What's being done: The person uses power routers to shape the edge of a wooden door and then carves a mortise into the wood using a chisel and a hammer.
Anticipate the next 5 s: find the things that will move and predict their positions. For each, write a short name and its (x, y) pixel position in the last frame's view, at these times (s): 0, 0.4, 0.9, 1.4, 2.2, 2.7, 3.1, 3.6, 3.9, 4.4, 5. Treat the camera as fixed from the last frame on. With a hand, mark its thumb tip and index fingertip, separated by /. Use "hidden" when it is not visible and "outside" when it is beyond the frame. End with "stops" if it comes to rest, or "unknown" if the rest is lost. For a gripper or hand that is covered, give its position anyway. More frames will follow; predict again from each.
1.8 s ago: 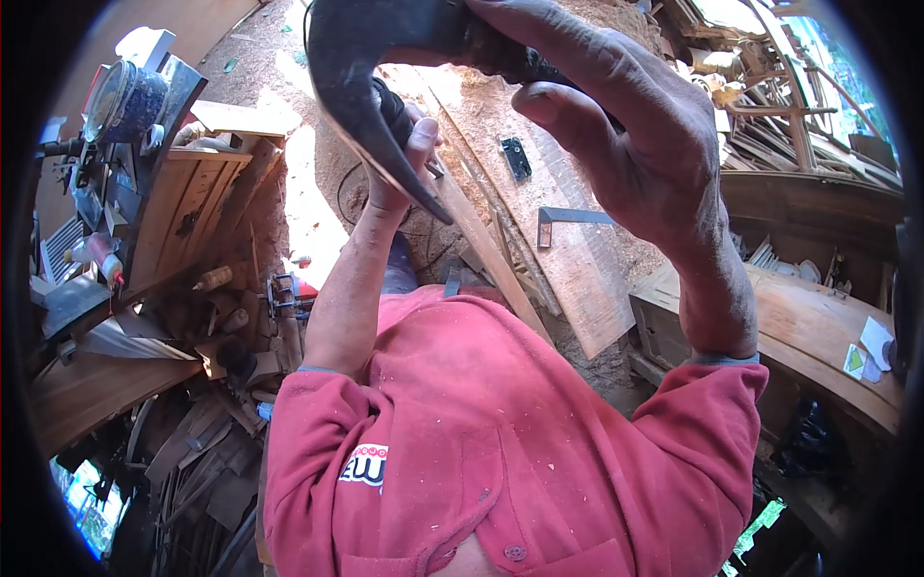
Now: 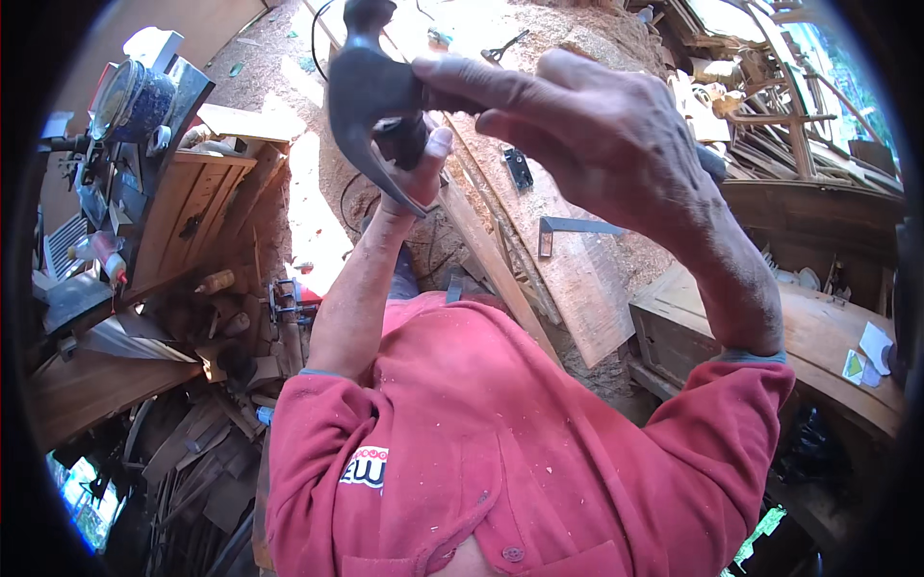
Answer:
steel claw hammer: (411, 87) (466, 51) (492, 94) (470, 94) (461, 99) (466, 105) (457, 108) (433, 59) (414, 106) (465, 46) (562, 35)
chisel with black wrapped handle: (404, 141) (421, 112) (354, 142) (348, 146) (364, 136) (353, 137) (348, 139) (348, 140) (410, 149) (415, 138) (422, 126)
left hand: (442, 132)/(436, 126) (449, 134)/(441, 128) (398, 127)/(396, 144) (389, 131)/(384, 140) (409, 142)/(410, 128) (398, 137)/(405, 148) (394, 141)/(401, 150) (421, 133)/(412, 133) (445, 142)/(440, 142) (460, 138)/(451, 139) (463, 132)/(449, 126)
right hand: (507, 132)/(446, 76) (533, 134)/(494, 52) (540, 161)/(517, 83) (511, 161)/(490, 79) (513, 161)/(482, 86) (522, 164)/(488, 92) (512, 169)/(480, 97) (504, 134)/(463, 55) (511, 136)/(448, 81) (545, 132)/(498, 60) (584, 129)/(584, 16)

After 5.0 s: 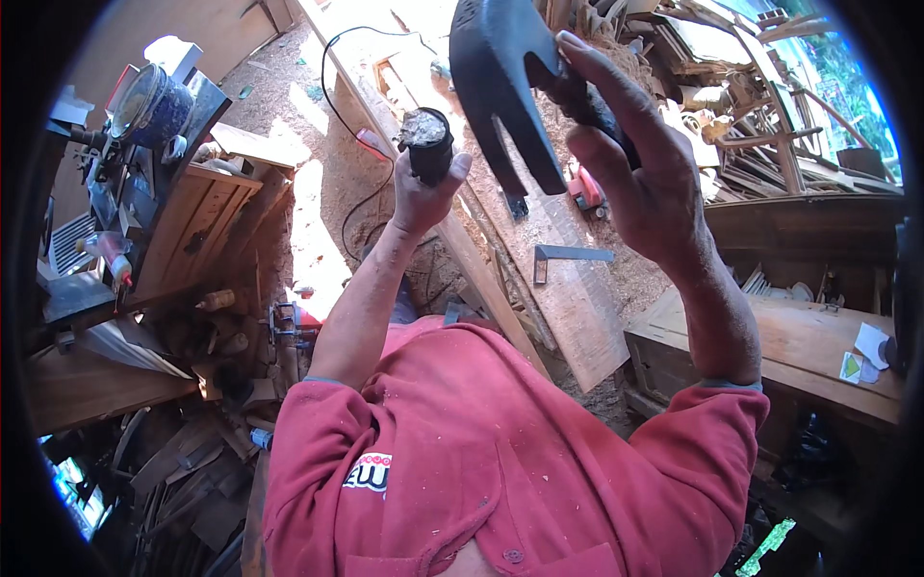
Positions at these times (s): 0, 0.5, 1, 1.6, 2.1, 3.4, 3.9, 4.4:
steel claw hammer: (546, 69) (570, 131) (545, 165) (543, 186) (540, 195) (526, 182) (549, 128) (513, 98)
chisel with black wrapped handle: (429, 151) (410, 104) (434, 189) (424, 186) (416, 193) (417, 110) (438, 128) (433, 161)
left hand: (465, 158)/(452, 153) (420, 110)/(418, 100) (455, 214)/(432, 183) (441, 205)/(432, 191) (432, 208)/(428, 181) (454, 113)/(447, 119) (475, 139)/(463, 117) (469, 170)/(463, 149)
right hand: (564, 143)/(562, 54) (569, 175)/(574, 119) (550, 198)/(557, 166) (547, 219)/(553, 187) (547, 230)/(550, 199) (539, 216)/(540, 183) (572, 168)/(569, 121) (521, 170)/(501, 106)

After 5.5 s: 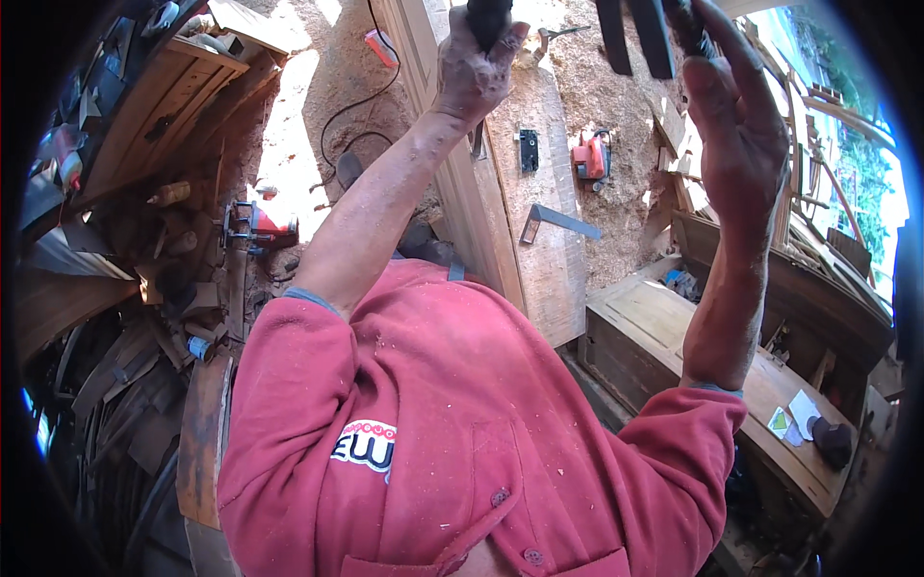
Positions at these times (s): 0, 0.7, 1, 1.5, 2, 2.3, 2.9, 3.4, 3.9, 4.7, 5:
steel claw hammer: (664, 22) hidden hidden hidden outside (580, 34) (593, 86) (598, 129) (594, 137) (645, 126) (640, 127)
chisel with black wrapped handle: (487, 29) (486, 24) (466, 23) (417, 60) (486, 163) (491, 172) (476, 106) (502, 41) (508, 46) (540, 78) (540, 77)
left hand: (521, 24)/outside (508, 16)/outside (496, 20)/outside (420, 29)/(424, 48) (487, 170)/(494, 138) (479, 173)/(486, 158) (496, 129)/(489, 107) (541, 65)/(529, 64) (549, 82)/(532, 76) (579, 124)/(564, 99) (578, 122)/(569, 90)
right hand: (693, 57)/(693, 3) outside outside outside (599, 3)/outside (601, 61)/(602, 50) (606, 118)/(607, 99) (603, 161)/(607, 141) (598, 169)/(603, 148) (652, 168)/(657, 134) (643, 170)/(650, 135)

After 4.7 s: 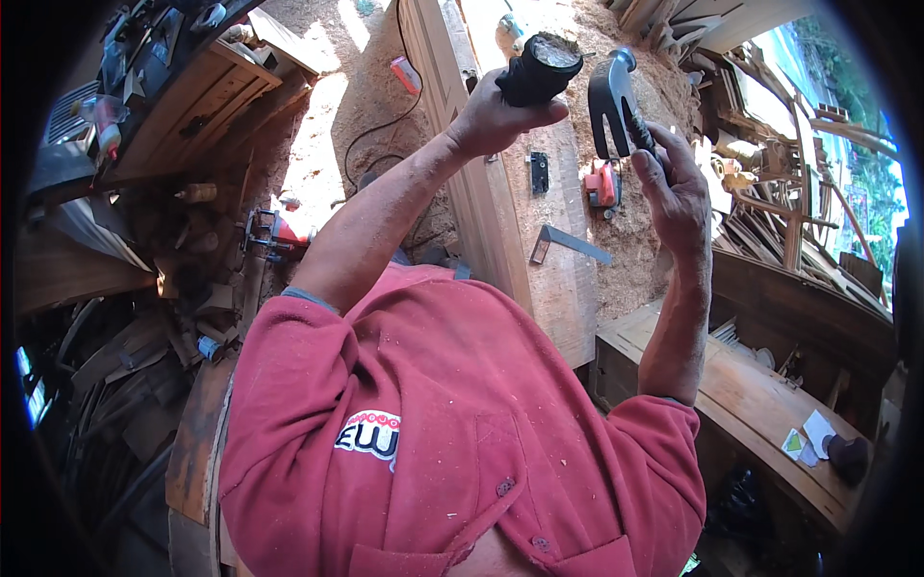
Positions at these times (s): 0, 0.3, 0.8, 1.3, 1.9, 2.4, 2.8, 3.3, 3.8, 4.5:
steel claw hammer: (628, 118) (623, 118) (620, 120) (618, 121) (664, 92) (691, 94) (628, 93) (613, 115) (652, 102) (610, 101)
chisel with black wrapped handle: (533, 81) (533, 80) (531, 80) (527, 80) (525, 78) (518, 93) (537, 100) (490, 55) (509, 77) (521, 113)
left hand: (567, 117)/(555, 99) (566, 116)/(560, 92) (566, 117)/(560, 93) (566, 116)/(562, 91) (559, 109)/(546, 99) (551, 129)/(543, 109) (537, 147)/(536, 106) (528, 89)/(503, 111) (539, 107)/(546, 102) (543, 141)/(542, 99)
right hand: (636, 153)/(641, 127) (627, 155)/(634, 127) (628, 157)/(634, 126) (624, 158)/(632, 125) (670, 141)/(680, 101) (699, 130)/(718, 79) (621, 182)/(633, 119) (626, 180)/(637, 119) (662, 168)/(688, 107) (625, 178)/(644, 112)

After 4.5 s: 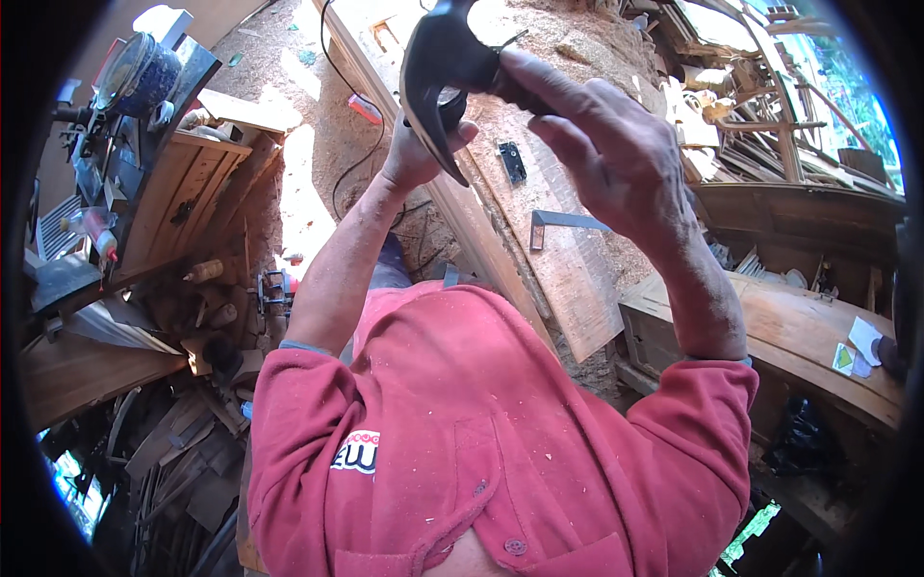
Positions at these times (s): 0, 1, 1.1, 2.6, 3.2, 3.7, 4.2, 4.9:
steel claw hammer: (484, 69) (569, 114) (567, 111) (472, 56) (487, 23) (478, 9) (499, 18) (576, 23)
chisel with black wrapped handle: (448, 113) (385, 71) (385, 70) (402, 85) (424, 105) (409, 84) (428, 103) (356, 67)
left hand: (475, 130)/(464, 92) (402, 71)/(396, 48) (402, 70)/(396, 47) (449, 96)/(440, 101) (467, 112)/(457, 103) (446, 95)/(442, 86) (471, 122)/(463, 110) (366, 52)/(369, 56)
right hand: (536, 135)/(515, 64) (580, 154)/(589, 115) (578, 155)/(587, 116) (563, 96)/(565, 43) (544, 97)/(522, 26) (571, 100)/(562, 29) (536, 114)/(506, 54) (576, 51)/(569, 14)

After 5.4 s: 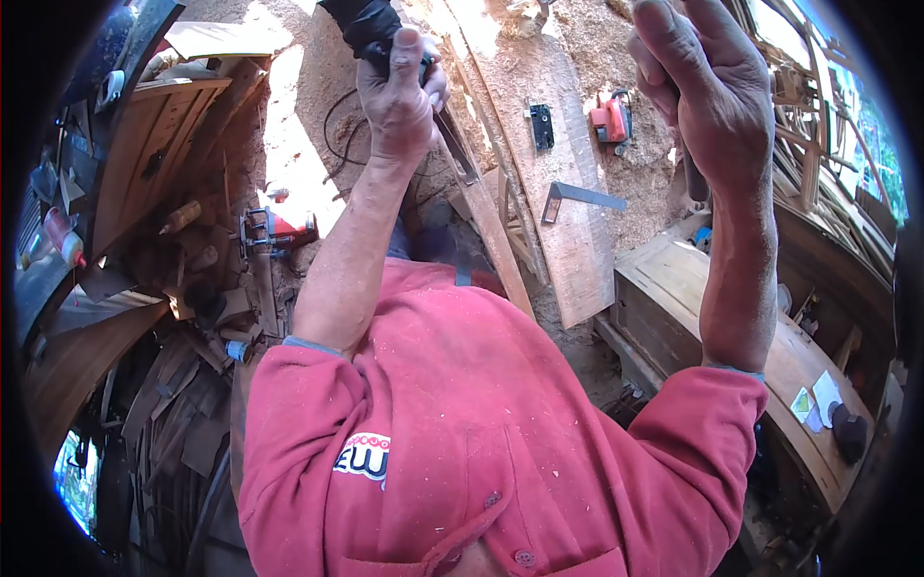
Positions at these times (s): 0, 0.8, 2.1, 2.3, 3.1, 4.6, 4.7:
steel claw hammer: (676, 94) hidden (610, 54) (617, 68) (628, 137) (623, 151) (620, 149)
chisel with black wrapped handle: (393, 50) (420, 43) (487, 186) (491, 182) (398, 58) (415, 70) (410, 74)
left hand: (395, 39)/(420, 34) (458, 45)/(449, 44) (489, 188)/(494, 175) (486, 175)/(489, 165) (444, 69)/(445, 56) (467, 67)/(455, 58) (464, 72)/(452, 60)
right hand: outside outside (616, 85)/(612, 63) (623, 108)/(618, 83) (620, 161)/(616, 136) (617, 178)/(622, 148) (615, 177)/(621, 147)

